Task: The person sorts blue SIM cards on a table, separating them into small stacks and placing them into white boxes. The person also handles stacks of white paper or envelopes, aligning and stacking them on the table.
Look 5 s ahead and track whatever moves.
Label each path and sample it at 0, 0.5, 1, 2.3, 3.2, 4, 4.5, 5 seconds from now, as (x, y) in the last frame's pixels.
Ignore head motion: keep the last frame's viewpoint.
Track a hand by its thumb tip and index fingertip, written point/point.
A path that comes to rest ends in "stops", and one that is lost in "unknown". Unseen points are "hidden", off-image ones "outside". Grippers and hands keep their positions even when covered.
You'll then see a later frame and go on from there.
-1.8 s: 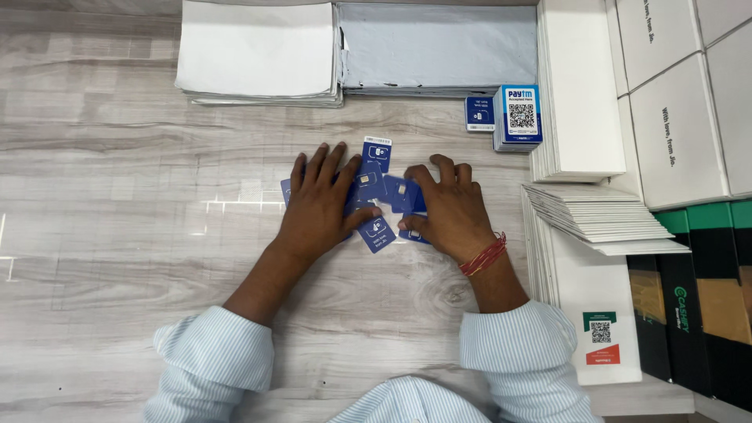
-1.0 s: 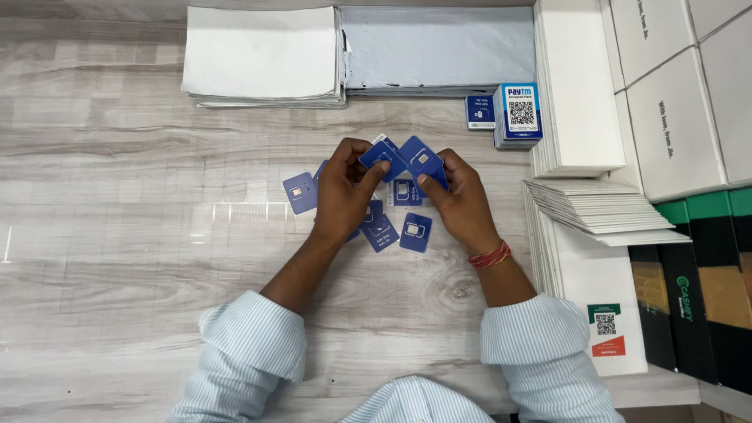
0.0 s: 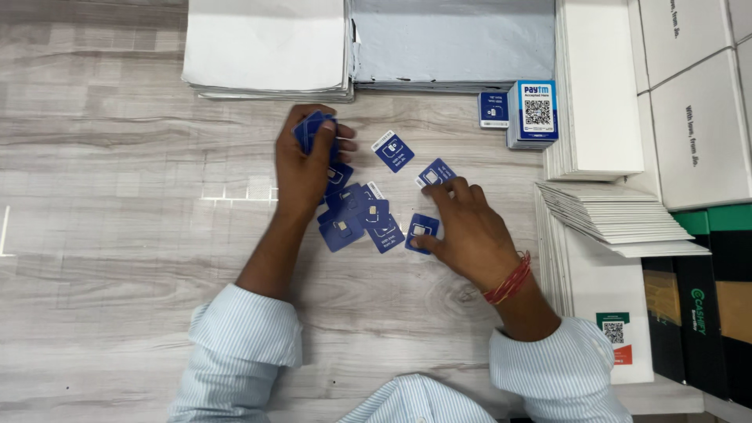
bunch of blue SIM cards: (315, 133) (340, 136) (372, 143) (307, 111) (275, 142) (384, 211) (398, 162) (378, 167)
left hand: (327, 122)/(333, 115) (356, 125)/(360, 117) (372, 120)/(401, 122) (319, 112)/(308, 101) (279, 146)/(274, 127) (404, 226)/(385, 181) (412, 178)/(394, 143) (408, 165)/(398, 159)
right hand: (414, 238)/(425, 188) (409, 213)/(421, 187) (394, 158)/(398, 139) (384, 168)/(387, 143) (385, 193)/(385, 146) (428, 232)/(449, 184) (411, 187)/(430, 147) (433, 152)/(440, 141)

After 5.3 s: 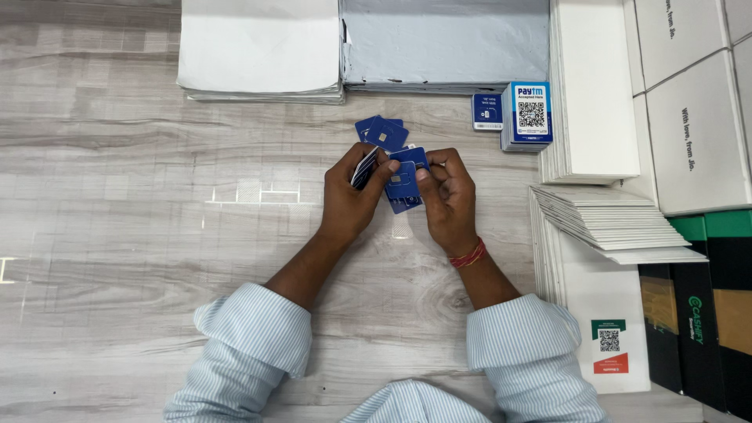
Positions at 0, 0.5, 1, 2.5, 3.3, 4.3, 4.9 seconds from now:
bunch of blue SIM cards: (365, 168) (386, 164) (383, 177) (408, 174) (411, 159) (430, 157) (420, 162)
left hand: (397, 165)/(389, 169) (396, 161)/(408, 154) (399, 180)/(407, 190) (398, 175)/(406, 173) (402, 158)/(397, 154) (430, 170)/(440, 132) (412, 149)/(420, 133)
right hand: (416, 171)/(420, 166) (400, 177)/(392, 161) (368, 207)/(385, 153) (386, 200)/(407, 145) (412, 179)/(435, 143) (412, 180)/(429, 140) (403, 177)/(429, 140)

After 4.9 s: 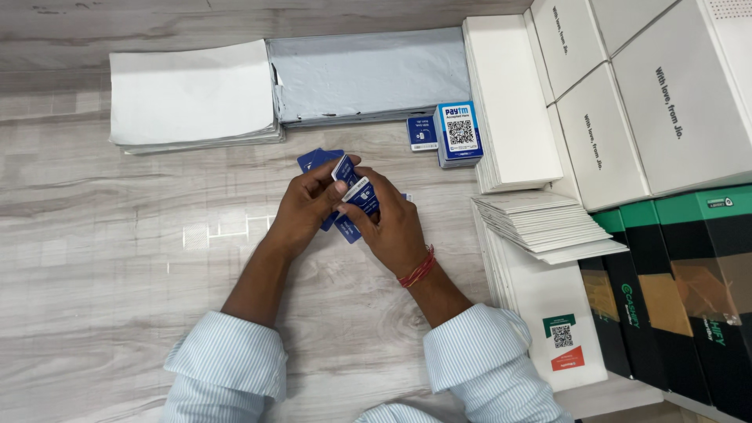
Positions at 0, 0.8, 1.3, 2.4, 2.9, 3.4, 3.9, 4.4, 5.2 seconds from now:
bunch of blue SIM cards: (356, 190) (353, 197) (349, 200) (397, 142) (419, 140) (423, 135) stops
left hand: (345, 180)/(355, 163) (335, 178)/(361, 195) (341, 196)/(358, 182) (393, 137)/(386, 141) (416, 134)/(400, 148) (416, 165)/(402, 145) (415, 154)/(402, 139) (416, 155)/(400, 140) (354, 208)/(324, 161)
right hand: (341, 208)/(361, 169) (331, 229)/(356, 159) (327, 234)/(349, 161) (406, 175)/(417, 170) (401, 181)/(415, 165) (410, 183)/(423, 159) (413, 182)/(429, 152) (416, 176)/(426, 154) (378, 196)/(377, 179)

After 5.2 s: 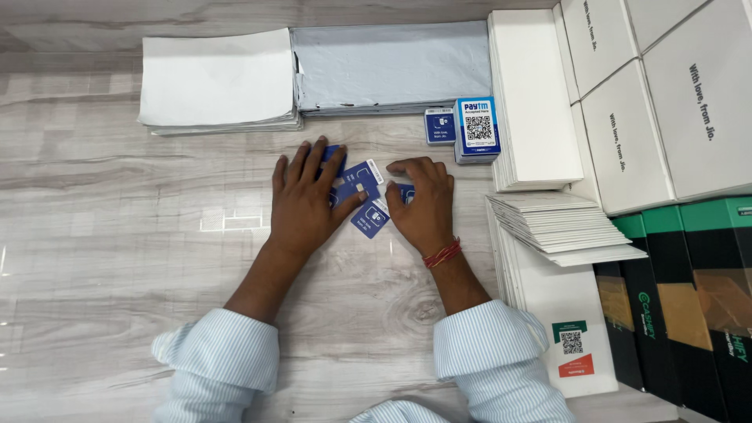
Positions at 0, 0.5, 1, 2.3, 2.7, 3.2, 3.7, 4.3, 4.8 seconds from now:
bunch of blue SIM cards: (334, 160) (341, 196) (331, 180) (318, 193) (316, 186) (323, 192) (315, 184) (314, 178) (314, 186)
left hand: (368, 197)/(340, 149) (354, 223)/(347, 173) (335, 182)/(321, 179) (337, 216)/(310, 175) (343, 186)/(329, 178) (326, 165)/(345, 158) (346, 182)/(344, 157) (306, 163)/(309, 160) (316, 178)/(323, 158)
right hand: (393, 186)/(393, 169) (364, 208)/(361, 165) (363, 203)/(365, 165) (344, 210)/(376, 172) (352, 206)/(357, 186) (367, 191)/(369, 190) (357, 190)/(367, 176) (368, 180)/(370, 171) (363, 182)/(369, 169)

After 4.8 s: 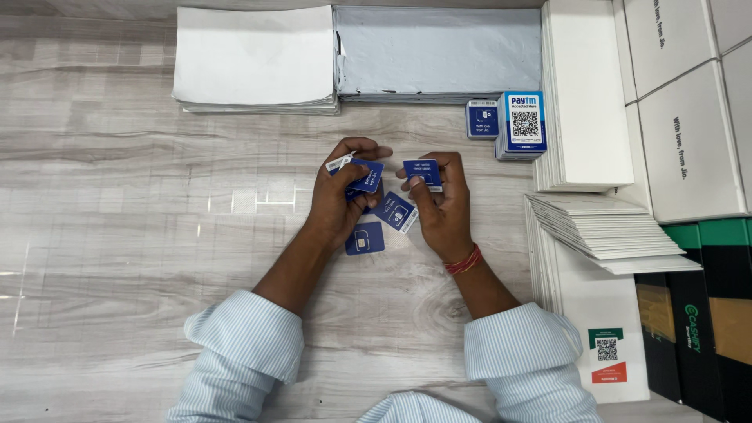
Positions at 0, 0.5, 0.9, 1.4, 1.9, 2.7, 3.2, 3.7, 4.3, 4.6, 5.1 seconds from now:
bunch of blue SIM cards: (360, 175) (356, 182) (356, 181) (382, 179) (376, 176) (395, 198) (403, 195) (450, 153) (489, 126) (486, 121) (486, 118)
left hand: (362, 168)/(371, 147) (345, 142)/(371, 143) (345, 138)/(387, 150) (392, 175)/(398, 181) (394, 182)/(398, 179) (390, 178)/(413, 201) (403, 179)/(420, 188) (439, 146)/(436, 144) (468, 127)/(461, 129) (476, 142)/(466, 124) (434, 198)/(425, 161)
right hand: (412, 175)/(419, 162) (399, 186)/(406, 176) (424, 175)/(418, 175) (392, 194)/(415, 149) (369, 216)/(400, 145) (385, 217)/(388, 166) (390, 210)/(409, 149) (439, 172)/(474, 128) (452, 172)/(479, 145) (454, 173)/(486, 140) (463, 173)/(467, 162)

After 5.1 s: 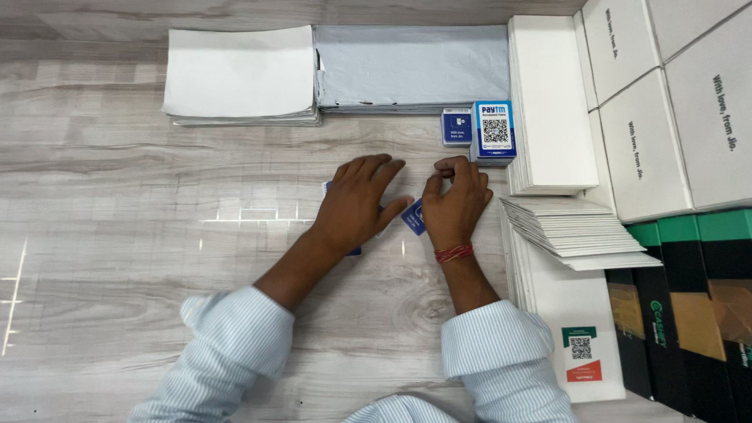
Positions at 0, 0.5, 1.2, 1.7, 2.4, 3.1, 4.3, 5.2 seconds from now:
small bunch of blue SIM cards: (343, 195) (342, 195) (346, 197) (354, 194) (354, 187) (369, 181) (365, 186) (457, 137)
blue SIM card, chip side up: (355, 250) (345, 234) (343, 235) (342, 236) (342, 236) (342, 236) (342, 236) hidden
blue SIM card with barcode: (374, 213) (371, 207) (357, 216) (357, 216) (357, 216) (357, 216) (357, 216) hidden
blue SIM card with white text: (415, 217) (391, 221) (393, 226) stops
left hand: (407, 202)/(398, 166) (348, 220)/(344, 170) (361, 213)/(345, 180) (354, 188)/(352, 176) (333, 173)/(347, 170) (343, 178)/(348, 163) (351, 190)/(357, 174) (442, 135)/(436, 140)
right hand: (438, 178)/(440, 167) (371, 223)/(369, 184) (366, 213)/(364, 181) (364, 203)/(369, 184) (361, 206)/(367, 201) (390, 179)/(395, 167) (379, 192)/(374, 184) (440, 167)/(459, 153)

